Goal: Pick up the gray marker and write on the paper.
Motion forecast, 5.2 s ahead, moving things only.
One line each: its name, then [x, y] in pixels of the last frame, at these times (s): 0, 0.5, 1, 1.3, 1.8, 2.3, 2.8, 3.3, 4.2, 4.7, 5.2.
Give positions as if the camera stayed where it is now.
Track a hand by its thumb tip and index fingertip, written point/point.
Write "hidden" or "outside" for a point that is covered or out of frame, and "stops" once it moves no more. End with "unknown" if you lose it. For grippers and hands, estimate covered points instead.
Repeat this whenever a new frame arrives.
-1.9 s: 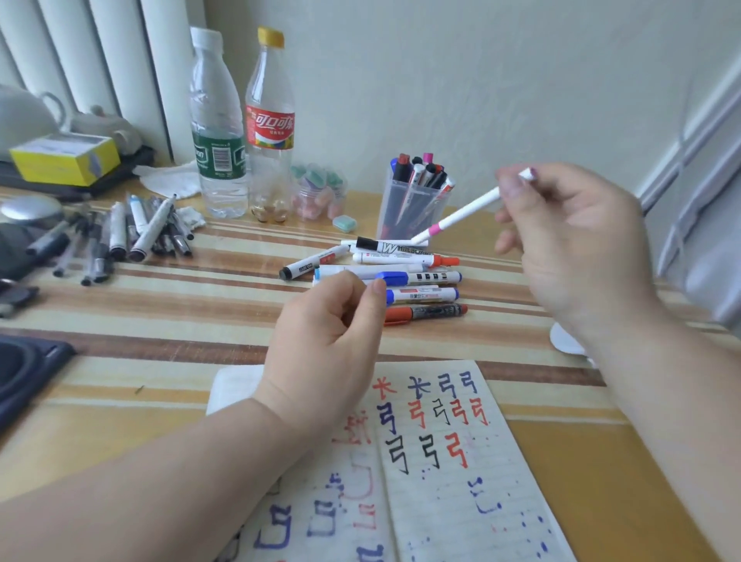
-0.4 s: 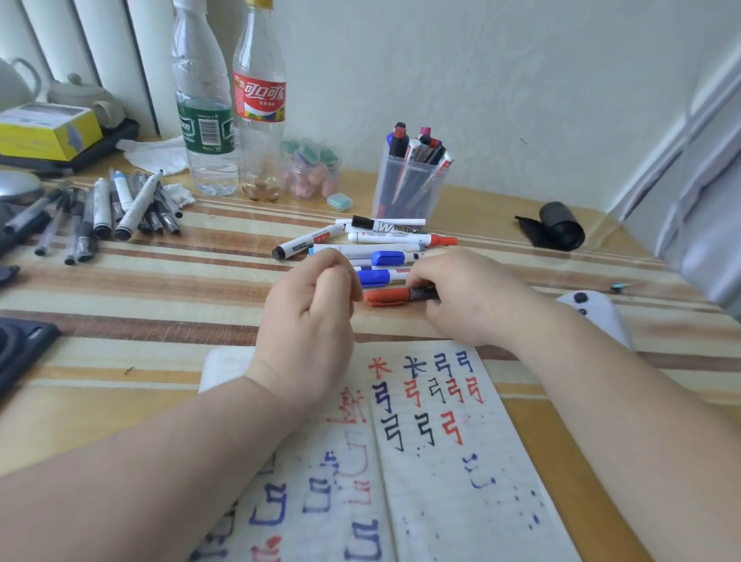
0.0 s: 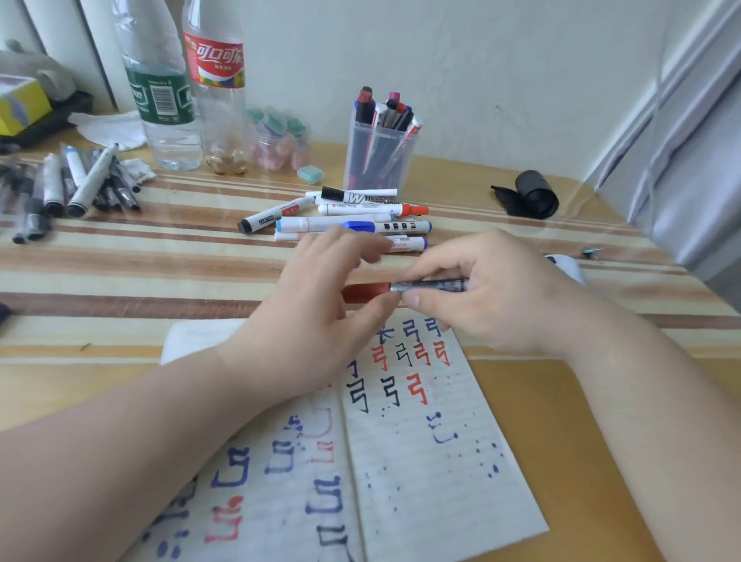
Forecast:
gray marker with red end: [415, 287] [464, 282] [613, 249] [555, 282] [542, 338] [532, 339] [528, 341] [529, 344] [524, 347] [533, 340] [531, 339]
left hand: [396, 293]/[391, 255] [404, 297]/[412, 299] [408, 276]/[417, 280] [396, 312]/[416, 321] [379, 320]/[421, 337] [415, 326]/[426, 345] [389, 328]/[430, 341] [400, 327]/[423, 345] [393, 327]/[424, 345] [399, 329]/[417, 342] [402, 329]/[417, 344]
right hand: [404, 293]/[397, 292] [417, 276]/[418, 283] [577, 191]/[583, 229] [478, 258]/[476, 293] [478, 352]/[479, 358] [470, 351]/[472, 359] [468, 351]/[468, 358] [466, 353]/[468, 361] [464, 356]/[467, 363] [472, 351]/[481, 360] [471, 355]/[485, 363]

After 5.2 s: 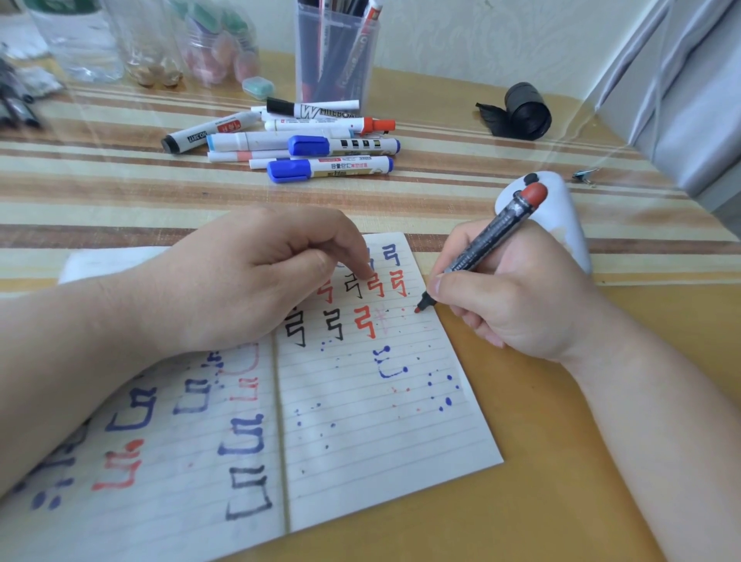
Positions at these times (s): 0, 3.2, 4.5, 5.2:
gray marker with red end: [483, 245] [495, 245] [447, 239] [398, 275]
red marker cap: hidden hidden [322, 235] [324, 258]
left hand: [342, 250]/[366, 270] [360, 267]/[381, 270] [377, 247]/[364, 216] [348, 187]/[335, 247]
right hand: [430, 282]/[445, 290] [437, 281]/[440, 285] [448, 248]/[416, 224] [380, 272]/[401, 294]

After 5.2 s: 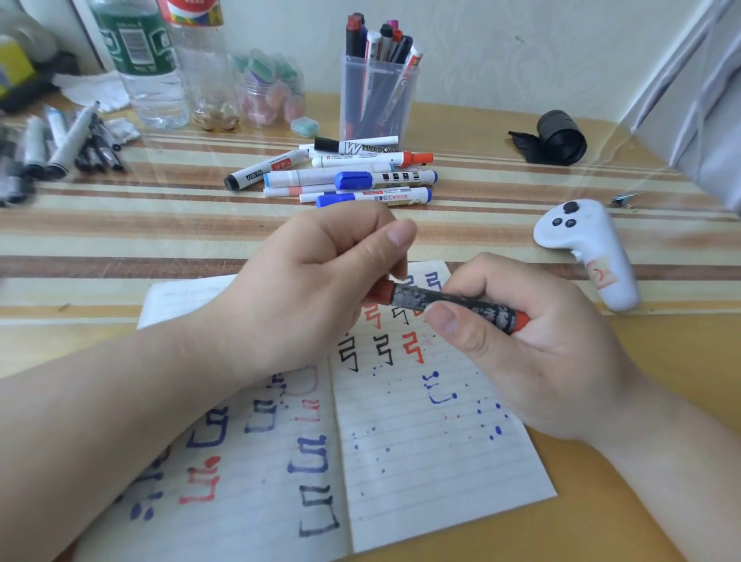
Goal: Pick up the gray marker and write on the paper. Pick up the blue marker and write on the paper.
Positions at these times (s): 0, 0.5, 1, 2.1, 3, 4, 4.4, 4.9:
gray marker with red end: [452, 307] [467, 236] [392, 155] hidden hidden hidden hidden hidden
red marker cap: [381, 291] [382, 251] [364, 207] hidden hidden hidden hidden hidden
white and gold marker with blue end: [387, 178] [387, 178] [387, 178] [387, 178] [403, 193] [444, 216] [440, 223] [465, 206]
blue marker cap: [354, 180] [354, 180] [354, 180] [354, 180] [381, 193] hidden hidden [360, 265]
left hand: [405, 227]/[390, 280] [353, 194]/[374, 231] [300, 161]/[303, 180] [334, 204]/[332, 215] [338, 220]/[336, 229] [413, 254]/[422, 253] [426, 252]/[439, 245] [432, 233]/[428, 235]
right hand: [436, 305]/[453, 325] [496, 255]/[481, 229] [395, 116]/[399, 102] [390, 2]/[378, 1] [407, 190]/[391, 188] [404, 230]/[404, 232] [414, 211]/[412, 230] [456, 174]/[457, 230]

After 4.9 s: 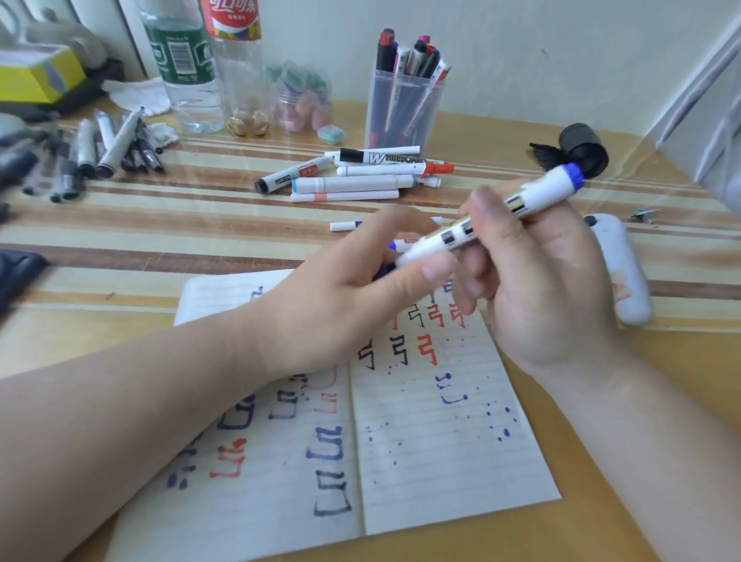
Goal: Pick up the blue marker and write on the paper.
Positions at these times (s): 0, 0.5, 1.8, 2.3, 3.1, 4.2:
white and gold marker with blue end: [484, 219] [566, 246] [542, 290] [544, 284] [548, 292] [549, 299]
blue marker cap: [383, 270] [396, 266] [417, 279] [415, 281] stops
left hand: [452, 244]/[448, 244] [392, 267]/[424, 254] [424, 284]/[443, 245] [424, 284]/[441, 244] stops
right hand: [477, 189]/[476, 241] [504, 273]/[503, 282] [479, 313]/[492, 326] [491, 308]/[505, 321] [487, 317]/[492, 326] [486, 321]/[492, 330]

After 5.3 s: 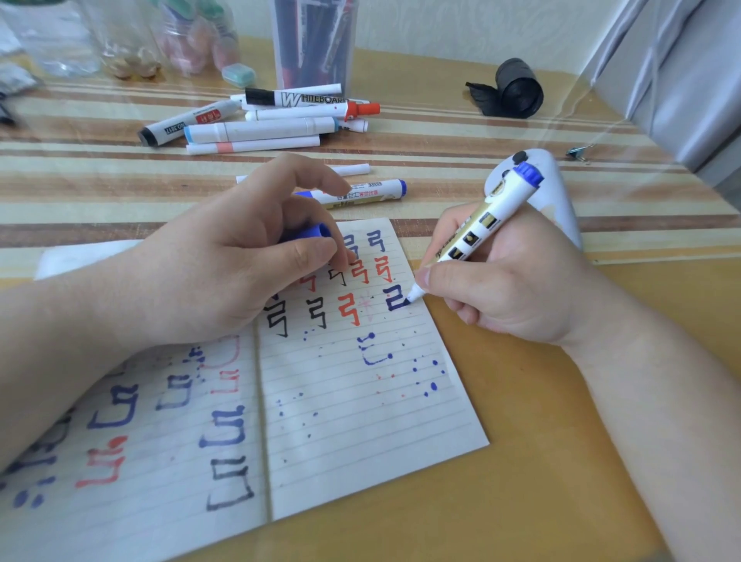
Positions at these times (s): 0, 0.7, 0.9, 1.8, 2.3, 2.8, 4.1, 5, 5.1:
white and gold marker with blue end: [477, 231] [474, 234] [488, 218] [457, 217] [437, 223] [419, 228] [388, 189] outside outside
blue marker cap: [307, 232] [308, 234] [310, 236] [315, 246] [296, 234] [298, 225] [269, 189] outside outside
left hand: [327, 233]/[348, 185] [334, 240]/[350, 187] [336, 240]/[354, 191] [349, 270]/[349, 242] [354, 247]/[356, 232] [357, 244]/[365, 235] [261, 138]/[259, 207] [254, 146]/[226, 201] [254, 146]/[230, 202]
right hand: [416, 274]/[435, 278] [411, 277]/[437, 286] [430, 257]/[436, 264] [425, 227]/[417, 223] unknown

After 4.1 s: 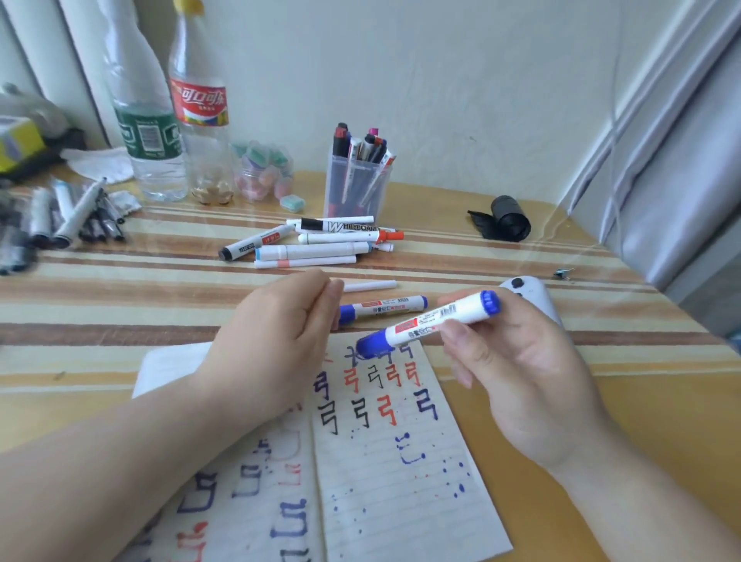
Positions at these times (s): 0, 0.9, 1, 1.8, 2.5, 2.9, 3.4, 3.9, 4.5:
white and gold marker with blue end: [428, 323] [376, 74] [385, 74] [359, 153] [268, 151] [292, 145] [358, 162] [338, 170] [343, 177]
blue marker cap: [373, 344] [352, 114] [361, 119] [344, 189] [295, 180] [309, 181] [348, 197] [334, 201] [336, 212]
clear plastic pen holder with pens: [355, 189] [355, 189] [355, 189] [355, 189] [305, 176] [322, 179] [359, 187] [346, 184] [350, 191]
left hand: [336, 280]/[324, 325] [324, 280]/[299, 319] [324, 281]/[301, 320] [329, 282]/[317, 319] [333, 288]/[309, 326] [331, 290]/[307, 326] [332, 290]/[313, 323] stops
right hand: [452, 327]/[437, 319] [391, 53]/[397, 29] [402, 47]/[408, 22] [371, 117]/[372, 113] [293, 140]/[304, 65] [311, 162]/[309, 109] [372, 176]/[376, 120] [361, 185]/[347, 117] [397, 176]/[384, 137]

